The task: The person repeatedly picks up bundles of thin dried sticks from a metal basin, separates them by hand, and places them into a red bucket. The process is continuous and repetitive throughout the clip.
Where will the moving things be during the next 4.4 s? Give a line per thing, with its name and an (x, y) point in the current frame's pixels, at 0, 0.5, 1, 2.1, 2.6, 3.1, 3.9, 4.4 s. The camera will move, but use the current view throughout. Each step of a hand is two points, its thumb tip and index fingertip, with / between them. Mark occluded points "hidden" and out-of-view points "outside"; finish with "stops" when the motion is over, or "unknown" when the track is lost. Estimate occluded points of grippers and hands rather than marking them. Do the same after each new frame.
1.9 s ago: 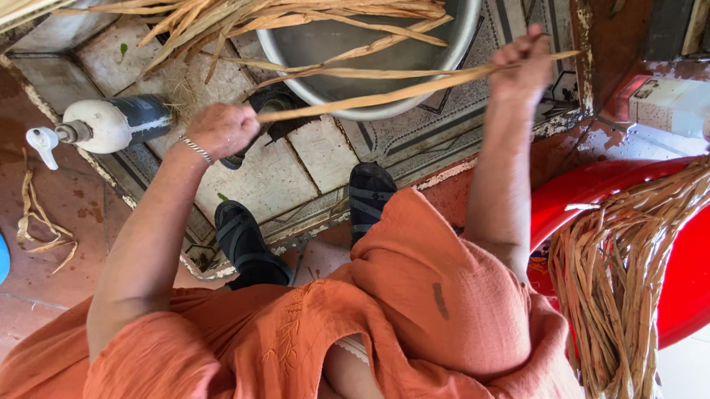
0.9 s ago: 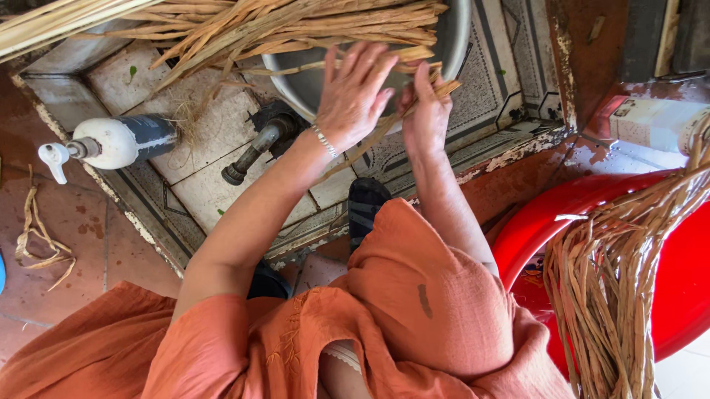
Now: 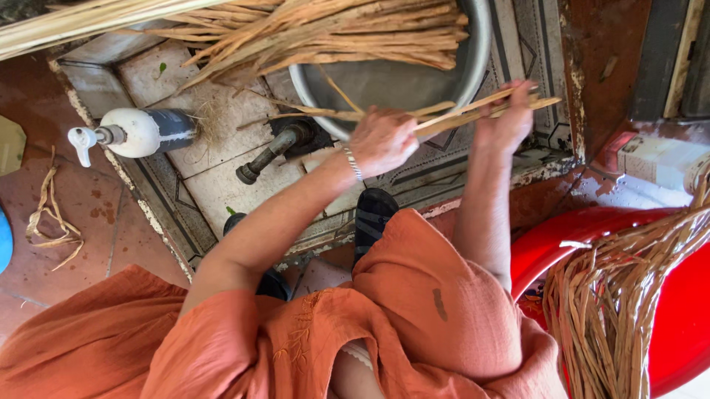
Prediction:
bundle of dried fibre strips: (444, 122) (428, 139) (403, 161) (367, 136) (432, 123) (411, 95) (384, 145) (376, 152)
pile of dried fibre strips: (327, 33) (327, 33) (327, 33) (327, 33) (327, 33) (327, 33) (328, 62) (331, 45)
left hand: (413, 135)/(404, 133) (297, 147)/(295, 152) (373, 130)/(386, 123) (438, 105)/(433, 111) (381, 154)/(370, 156) (278, 117)/(279, 94) (341, 122)/(363, 92) (329, 46)/(341, 3)
right hand: (534, 81)/(517, 82) (551, 102)/(535, 101) (476, 111)/(464, 108) (462, 81)/(447, 81) (564, 91)/(556, 76) (537, 62)/(519, 63) (410, 94)/(405, 99) (407, 99)/(398, 100)

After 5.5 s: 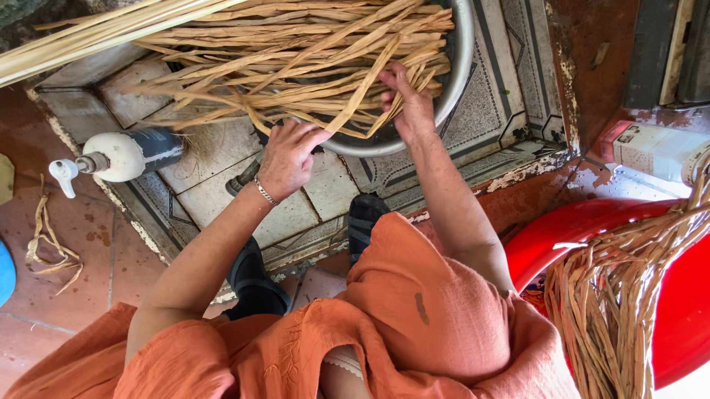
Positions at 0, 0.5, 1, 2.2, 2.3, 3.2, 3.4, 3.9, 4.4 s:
bundle of dried fibre strips: (372, 127) (360, 133) (355, 124) (424, 140) (414, 136) (394, 136) (378, 144) (358, 143) (419, 129)
left hand: (306, 152)/(327, 136) (358, 104)/(355, 89) (422, 113)/(412, 114) (259, 134)/(268, 118) (299, 113)/(306, 93) (377, 141)/(369, 117) (396, 109)/(395, 95) (412, 121)/(408, 123) (410, 146)/(401, 143)
right hand: (398, 64)/(388, 62) (369, 92)/(366, 86) (452, 75)/(439, 77) (536, 92)/(517, 94) (527, 99)/(506, 97) (443, 85)/(442, 86) (410, 97)/(414, 86) (430, 95)/(412, 98) (501, 81)/(491, 78)

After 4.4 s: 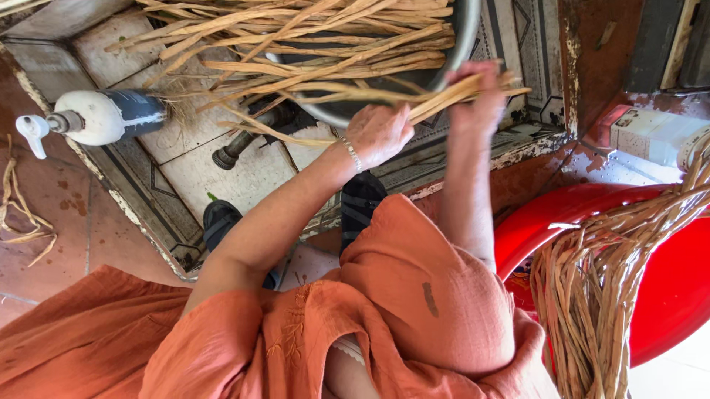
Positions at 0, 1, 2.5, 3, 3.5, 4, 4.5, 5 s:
bundle of dried fibre strips: (416, 109) (432, 97) (375, 125) (427, 106) (442, 106) (415, 148) (401, 153) (384, 139)
left hand: (407, 125)/(397, 122) (304, 95)/(308, 71) (416, 84)/(418, 98) (405, 138)/(397, 132) (318, 142)/(311, 142) (317, 71)/(323, 71) (340, 69)/(341, 66) (373, 109)/(374, 95)
right hand: (502, 62)/(492, 58) (555, 65)/(531, 58) (445, 63)/(426, 60) (548, 64)/(530, 63) (585, 73)/(574, 70) (515, 93)/(496, 95) (452, 87)/(439, 82) (422, 70)/(427, 69)

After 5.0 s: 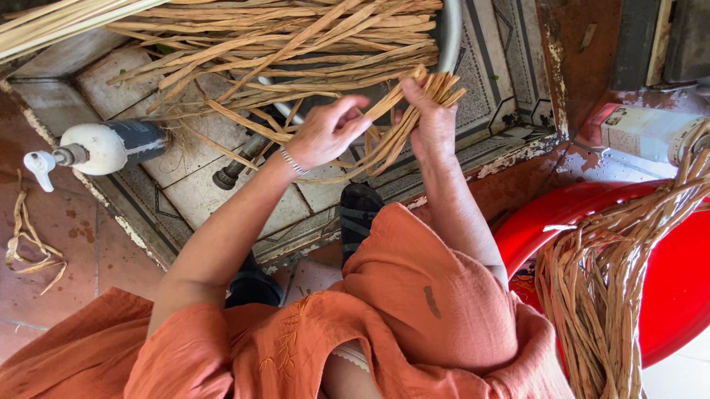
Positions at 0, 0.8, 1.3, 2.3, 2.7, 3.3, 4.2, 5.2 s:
bundle of dried fibre strips: (377, 150) (364, 117) (439, 113) (400, 155) (384, 153) (381, 145) (418, 103) (428, 86)
left hand: (364, 121)/(365, 108) (423, 123)/(412, 116) (346, 165)/(338, 158) (333, 86)/(337, 75) (344, 106)/(342, 104) (366, 112)/(366, 101) (395, 138)/(387, 134) (335, 120)/(333, 61)
right hand: (410, 81)/(414, 79) (498, 66)/(482, 68) (569, 61)/(552, 58) (485, 88)/(479, 103) (435, 82)/(423, 78) (440, 71)/(437, 60) (550, 61)/(534, 56) (460, 29)/(461, 24)

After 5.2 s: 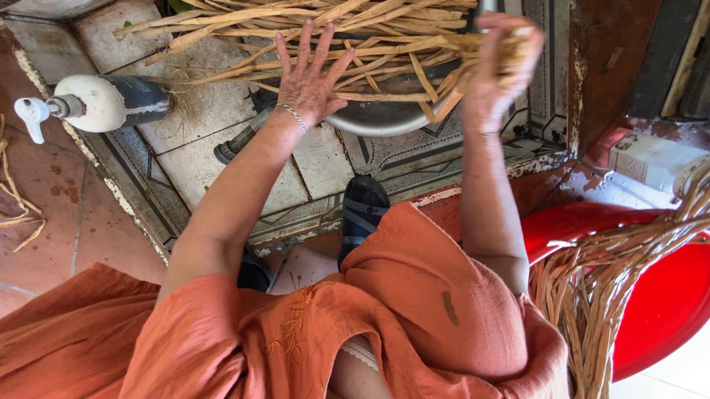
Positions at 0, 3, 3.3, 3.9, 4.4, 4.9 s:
bundle of dried fibre strips: (444, 89) (545, 213) outside (645, 308) stops
left hand: (346, 110)/(353, 49) (524, 204)/(544, 195) (530, 240)/(585, 230) (387, 115)/(401, 103) (372, 122)/(385, 109) (346, 104)/(365, 52)
right hand: (494, 37)/(494, 33) outside outside outside (589, 283)/(649, 282) (681, 292)/outside

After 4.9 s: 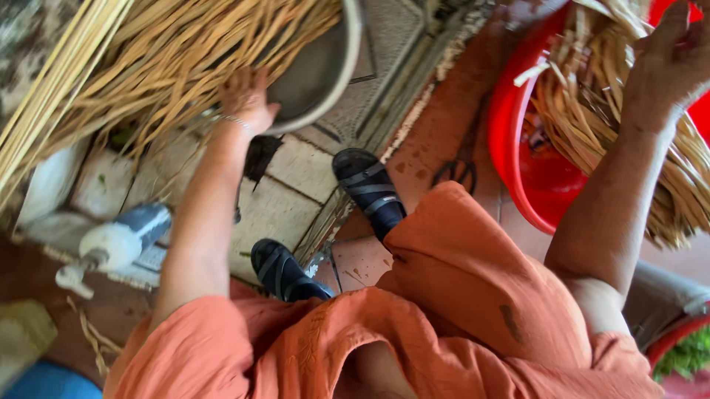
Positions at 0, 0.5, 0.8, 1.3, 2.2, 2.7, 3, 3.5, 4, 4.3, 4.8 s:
thin bunch of dried fibre strips: hidden (246, 77) (276, 90) (263, 98) (305, 130) (335, 93) (335, 94) (313, 71) (271, 108) (285, 98) (286, 102)
left hand: (283, 104)/(265, 56) (241, 64)/(241, 61) (264, 103)/(262, 100) (280, 53)/(281, 47) (327, 71)/(335, 76) (327, 113)/(320, 118) (308, 142)/(300, 147) (229, 173)/(227, 177) (266, 102)/(258, 87) (270, 71)/(268, 61) (291, 91)/(276, 77)
right hand: (669, 16)/outside (324, 70)/(319, 68) (310, 12)/(305, 17) (277, 26)/(266, 29) outside outside outside outside (324, 8)/(323, 3) outside outside

